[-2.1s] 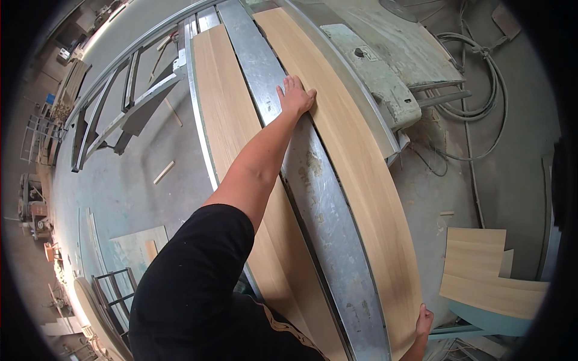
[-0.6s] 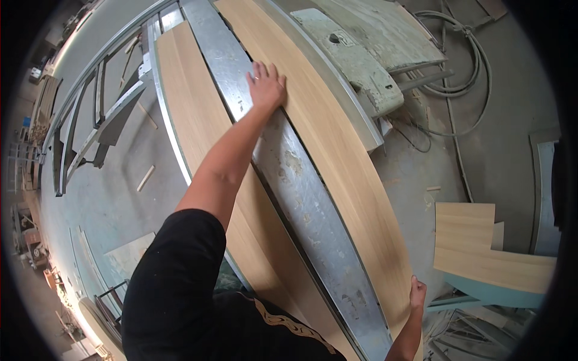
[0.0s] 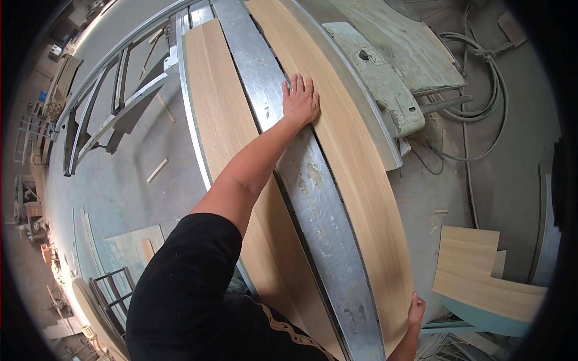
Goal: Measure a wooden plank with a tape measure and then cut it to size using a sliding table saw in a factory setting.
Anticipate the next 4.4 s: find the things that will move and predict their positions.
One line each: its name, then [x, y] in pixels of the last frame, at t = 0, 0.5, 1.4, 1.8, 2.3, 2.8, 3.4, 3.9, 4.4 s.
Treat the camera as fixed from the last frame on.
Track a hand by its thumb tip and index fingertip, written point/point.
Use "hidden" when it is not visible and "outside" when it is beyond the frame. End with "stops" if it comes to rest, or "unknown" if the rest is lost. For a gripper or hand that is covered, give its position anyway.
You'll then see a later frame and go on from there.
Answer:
long light wood-grain plank: [354, 155] [352, 149] [344, 133] [341, 125] [339, 123] [342, 127] [339, 121] [338, 120] [335, 114]
left hand: [316, 93]/[307, 76] [310, 82]/[302, 67] [301, 66]/[294, 54] [297, 58]/[290, 47] [302, 62]/[294, 57] [325, 81]/[309, 64] [319, 69]/[304, 55] unknown

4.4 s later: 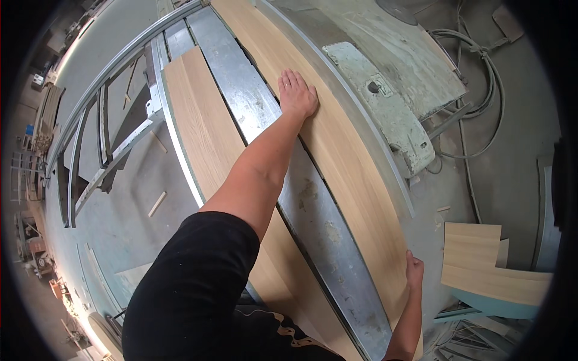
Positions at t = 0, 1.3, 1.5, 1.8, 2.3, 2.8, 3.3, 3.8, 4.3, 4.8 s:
long light wood-grain plank: [340, 143] [342, 136] [338, 126] [335, 117] [325, 111] [321, 106] [319, 103] [318, 98] [315, 91] [313, 89]
right hand: [408, 251]/[413, 268] [325, 135]/[326, 117] [323, 133]/[323, 115] [323, 129]/[323, 112] [322, 115]/[320, 96] [313, 103]/[312, 88] [308, 94]/[307, 81] [302, 86]/[301, 73] [292, 76]/[292, 64] [283, 67]/[284, 56]

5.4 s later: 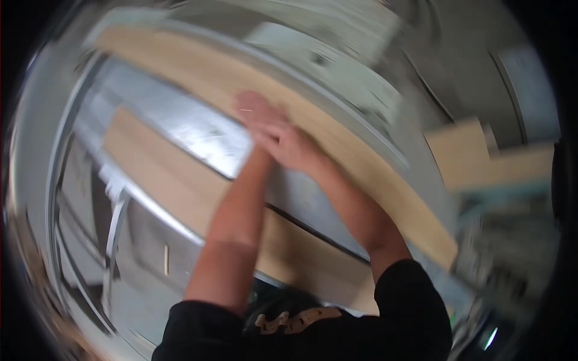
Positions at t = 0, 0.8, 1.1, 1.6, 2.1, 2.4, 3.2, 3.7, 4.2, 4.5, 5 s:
long light wood-grain plank: [294, 116] [316, 131] [305, 124] [311, 126] [305, 120] [304, 118] [326, 147] [321, 135] [321, 135] [317, 134] [311, 128]
right hand: [272, 135]/[270, 126] [433, 223]/[437, 228] [432, 219]/[438, 226] [429, 215]/[436, 222] [424, 209]/[432, 218] [423, 208]/[431, 216] [431, 221]/[432, 217] [445, 255]/[442, 261] [444, 257]/[442, 262] [445, 256]/[443, 262] [442, 255]/[440, 256]

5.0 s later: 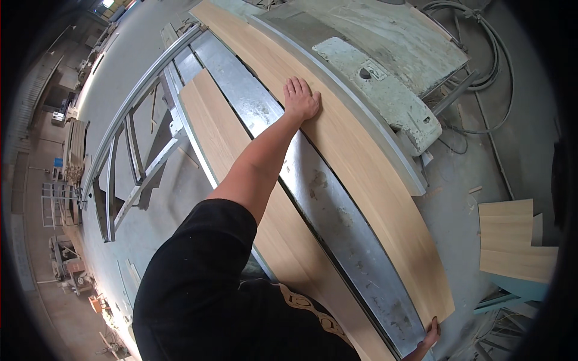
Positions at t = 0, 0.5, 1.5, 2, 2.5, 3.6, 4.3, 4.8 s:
long light wood-grain plank: [339, 134] [333, 123] [333, 120] [323, 115] [320, 111] [313, 99] [313, 100] [308, 99]
left hand: [317, 91]/[299, 77] [308, 82]/[291, 69] [339, 121]/[321, 103] [332, 111]/[315, 94] unknown
right hand: [436, 317]/[434, 318] [435, 312]/[433, 313] [433, 307]/[432, 305] [431, 304]/[430, 302] [427, 299]/[427, 294] [420, 285]/[421, 279] [419, 284]/[416, 284] [417, 280]/[415, 279]

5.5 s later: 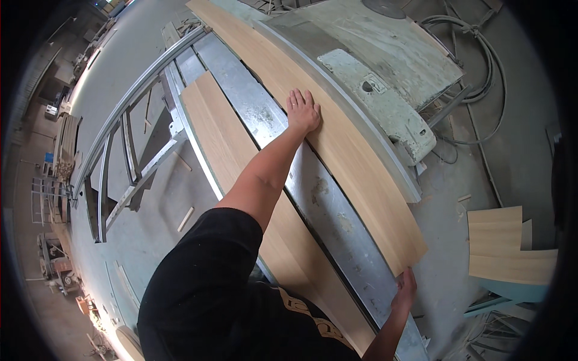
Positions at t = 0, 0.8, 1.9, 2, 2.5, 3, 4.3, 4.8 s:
long light wood-grain plank: [300, 97] [299, 86] [294, 85] [294, 83] [288, 78] [295, 78] [286, 79] [282, 75]
left hand: [317, 103]/[305, 89] [307, 91]/[298, 79] [323, 111]/[311, 94] [322, 108]/[309, 93] [310, 96]/[298, 82] [302, 87]/[292, 75] [328, 121]/[311, 101] [321, 111]/[305, 92]
right hand: [408, 270]/[407, 265] [402, 257]/[399, 253] [394, 241]/[391, 237] [391, 238]/[390, 234] [382, 224]/[380, 219] [375, 215]/[375, 209] [382, 191]/[366, 173] [378, 180]/[358, 162]

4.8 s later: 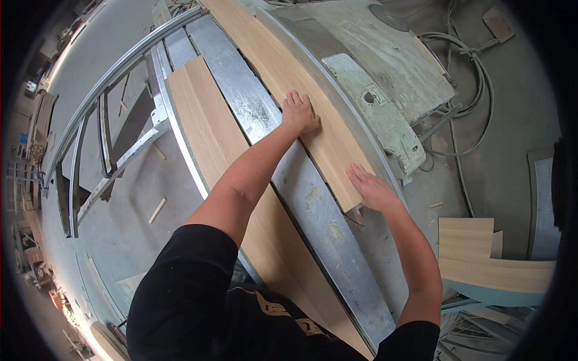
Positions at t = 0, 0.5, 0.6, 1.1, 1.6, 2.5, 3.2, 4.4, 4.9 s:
long light wood-grain plank: [284, 72] [280, 69] [279, 68] [275, 66] [274, 62] [269, 56] [263, 52] [262, 47] [261, 45]
left hand: [317, 114]/[303, 93] [312, 105]/[298, 85] [312, 104]/[298, 84] [314, 112]/[304, 92] [271, 161]/[267, 140] [278, 149]/[271, 128] [201, 66]/[195, 61] [235, 38]/[230, 34] [232, 36]/[228, 33]
right hand: [368, 190]/[351, 171] [363, 180]/[345, 160] [363, 178]/[344, 159] [357, 172]/[339, 151] [353, 172]/[335, 145] [352, 172]/[334, 140] [354, 170]/[334, 139] [353, 172]/[333, 142] [345, 160]/[326, 131]

